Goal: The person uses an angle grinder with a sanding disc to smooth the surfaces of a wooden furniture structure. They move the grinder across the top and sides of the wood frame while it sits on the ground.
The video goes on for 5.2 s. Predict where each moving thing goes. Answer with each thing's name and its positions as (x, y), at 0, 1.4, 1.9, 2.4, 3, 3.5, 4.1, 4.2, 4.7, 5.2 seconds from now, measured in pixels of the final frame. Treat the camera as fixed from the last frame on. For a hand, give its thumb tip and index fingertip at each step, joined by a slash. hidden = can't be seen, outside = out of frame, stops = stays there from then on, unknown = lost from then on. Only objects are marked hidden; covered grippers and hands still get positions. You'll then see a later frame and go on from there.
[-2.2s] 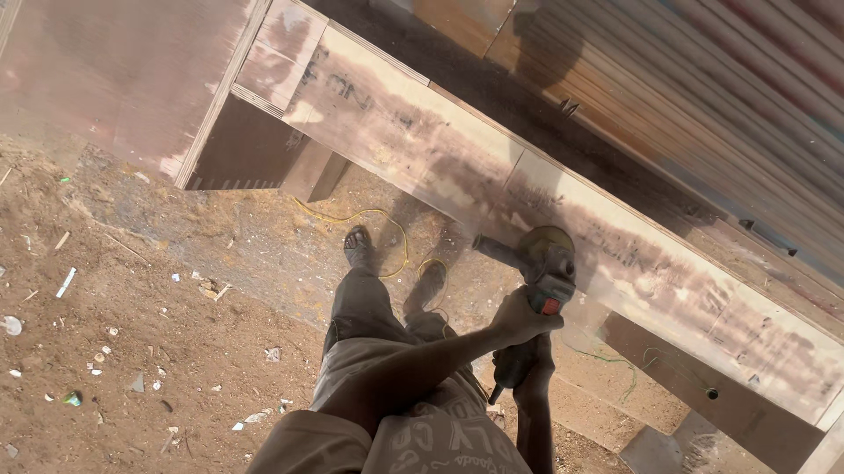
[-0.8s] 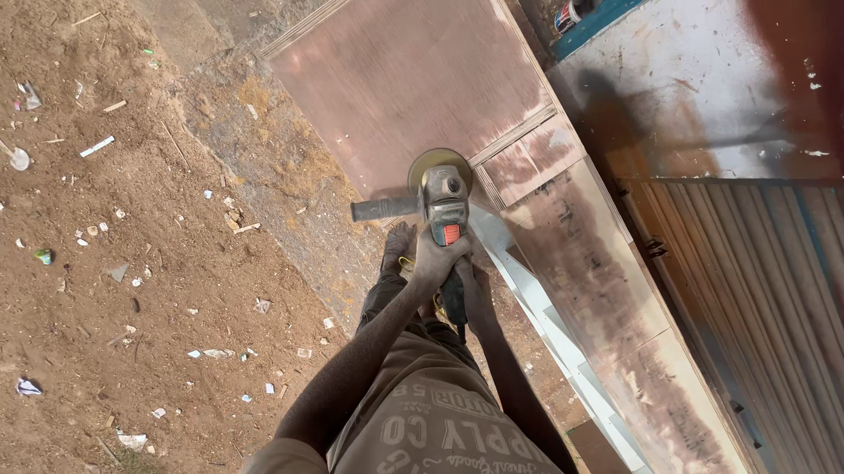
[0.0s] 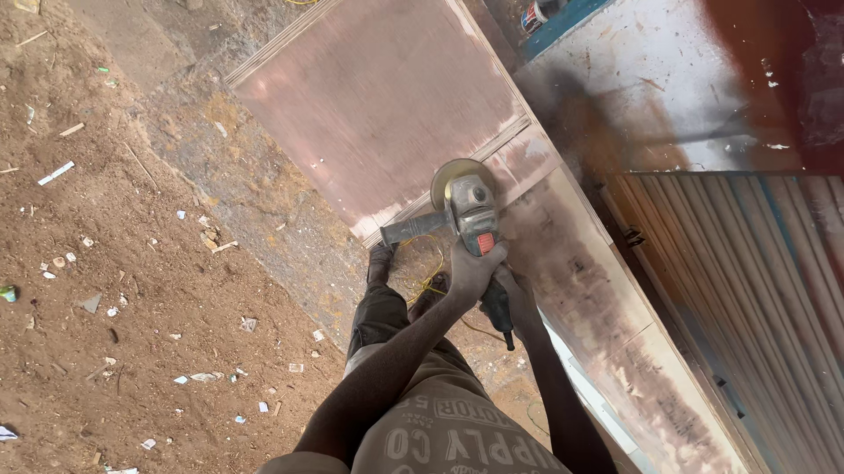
angle grinder with sanding disc: (479, 228) (545, 174) (437, 257) (419, 296) (329, 253) (272, 239) (355, 145) (371, 146) (279, 280) (338, 233)
left hand: (503, 248)/(494, 243) (568, 205)/(553, 196) (459, 278)/(448, 267) (440, 317)/(433, 307) (348, 276)/(344, 265) (299, 241)/(302, 242) (381, 159)/(375, 156) (392, 164)/(387, 162) (299, 278)/(296, 275) (359, 238)/(355, 236)
right hand: (502, 268)/(487, 280) (560, 219)/(527, 227) (465, 289)/(449, 308) (452, 326)/(441, 339) (368, 277)/(370, 293) (311, 260)/(327, 282) (393, 171)/(395, 201) (408, 183)/(401, 204) (317, 294)/(331, 300) (378, 251)/(389, 271)

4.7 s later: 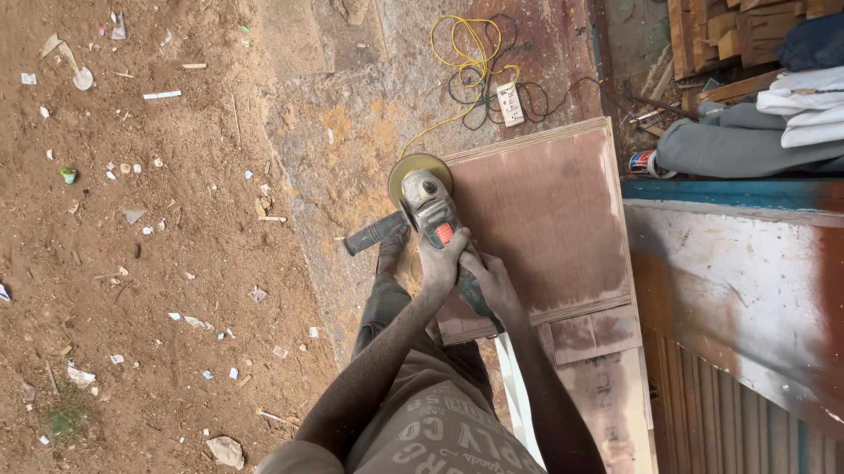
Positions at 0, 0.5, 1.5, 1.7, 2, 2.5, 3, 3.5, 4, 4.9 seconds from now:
angle grinder with sanding disc: (438, 222) (509, 217) (648, 194) (650, 193) (648, 204) (643, 239) (591, 215) (475, 211) (445, 216) (498, 288)
left hand: (466, 231)/(456, 227) (535, 232)/(526, 228) (670, 215)/(649, 207) (676, 213)/(657, 207) (675, 221)/(658, 215) (664, 260)/(654, 256) (609, 238)/(599, 230) (496, 228)/(485, 219) (465, 234)/(458, 232) (517, 310)/(509, 297)
right hand: (465, 252)/(457, 264) (533, 250)/(518, 270) (650, 232)/(620, 245) (649, 233)/(619, 246) (645, 243)/(616, 248) (638, 278)/(608, 275) (584, 255)/(559, 260) (490, 246)/(474, 264) (463, 250)/(448, 268) (490, 335)/(482, 341)

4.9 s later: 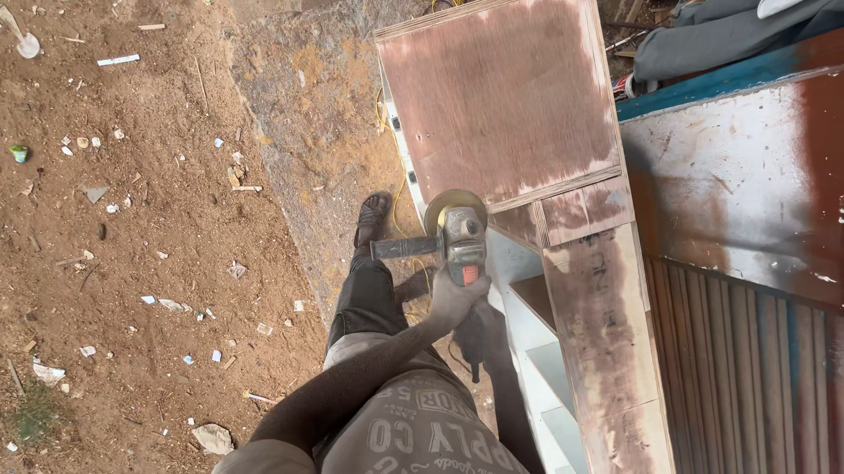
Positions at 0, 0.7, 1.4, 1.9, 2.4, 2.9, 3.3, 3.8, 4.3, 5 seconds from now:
angle grinder with sanding disc: (466, 261) (515, 145) (543, 204) (558, 60) (577, 177) (549, 177) (464, 219) (570, 219) (581, 201) (536, 259)
left hand: (485, 282)/(476, 269) (536, 166)/(521, 160) (562, 222)/(544, 212) (571, 82)/(557, 85) (593, 197)/(585, 189) (561, 202)/(552, 197) (489, 241)/(483, 240) (591, 241)/(583, 233) (594, 225)/(582, 219) (549, 283)/(539, 272)
right hand: (467, 310)/(461, 317) (529, 188)/(503, 205) (544, 253)/(513, 255) (551, 108)/(513, 128) (571, 219)/(533, 222) (545, 217)/(513, 223) (477, 260)/(456, 273) (567, 259)/(537, 259) (574, 241)/(538, 241) (527, 296)/(493, 295)

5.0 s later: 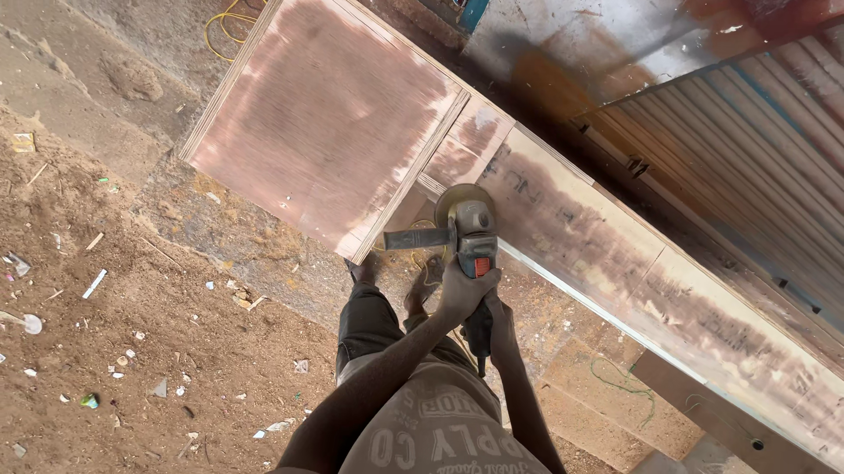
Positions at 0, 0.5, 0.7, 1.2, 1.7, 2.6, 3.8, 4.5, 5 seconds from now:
angle grinder with sanding disc: (476, 254) (524, 261) (458, 215) (469, 254) (515, 168) (482, 160) (573, 275) (412, 205) (478, 253)
left hand: (496, 272)/(486, 265) (538, 287)/(521, 271) (476, 237)/(469, 230) (487, 275)/(478, 267) (529, 192)/(519, 189) (501, 181)/(496, 179) (584, 298)/(579, 294) (426, 226)/(423, 230) (489, 275)/(485, 273)
right hand: (493, 290)/(470, 306) (530, 300)/(495, 307) (474, 253)/(450, 273) (480, 292)/(458, 307) (525, 210)/(493, 228) (493, 199)/(467, 218) (573, 313)/(537, 320) (428, 252)/(408, 261) (491, 295)/(465, 305)

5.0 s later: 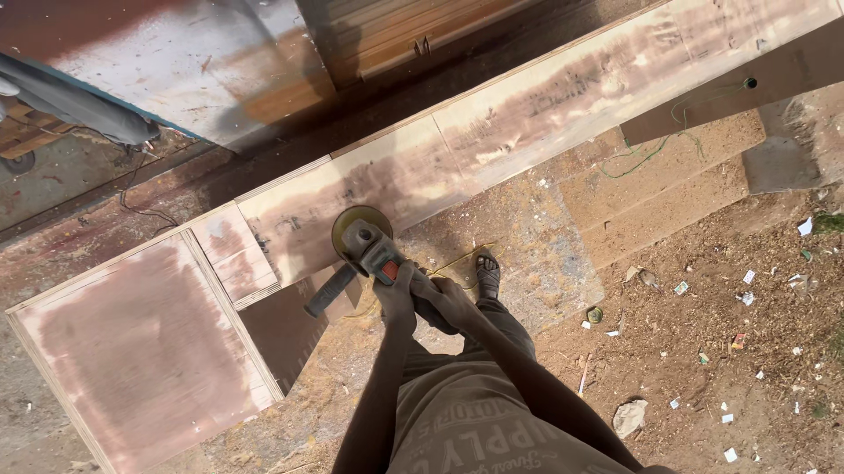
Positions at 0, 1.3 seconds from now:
angle grinder with sanding disc: (381, 262) (515, 185)
left hand: (409, 266)/(409, 265) (543, 192)/(535, 185)
right hand: (416, 284)/(422, 301) (558, 210)/(549, 213)

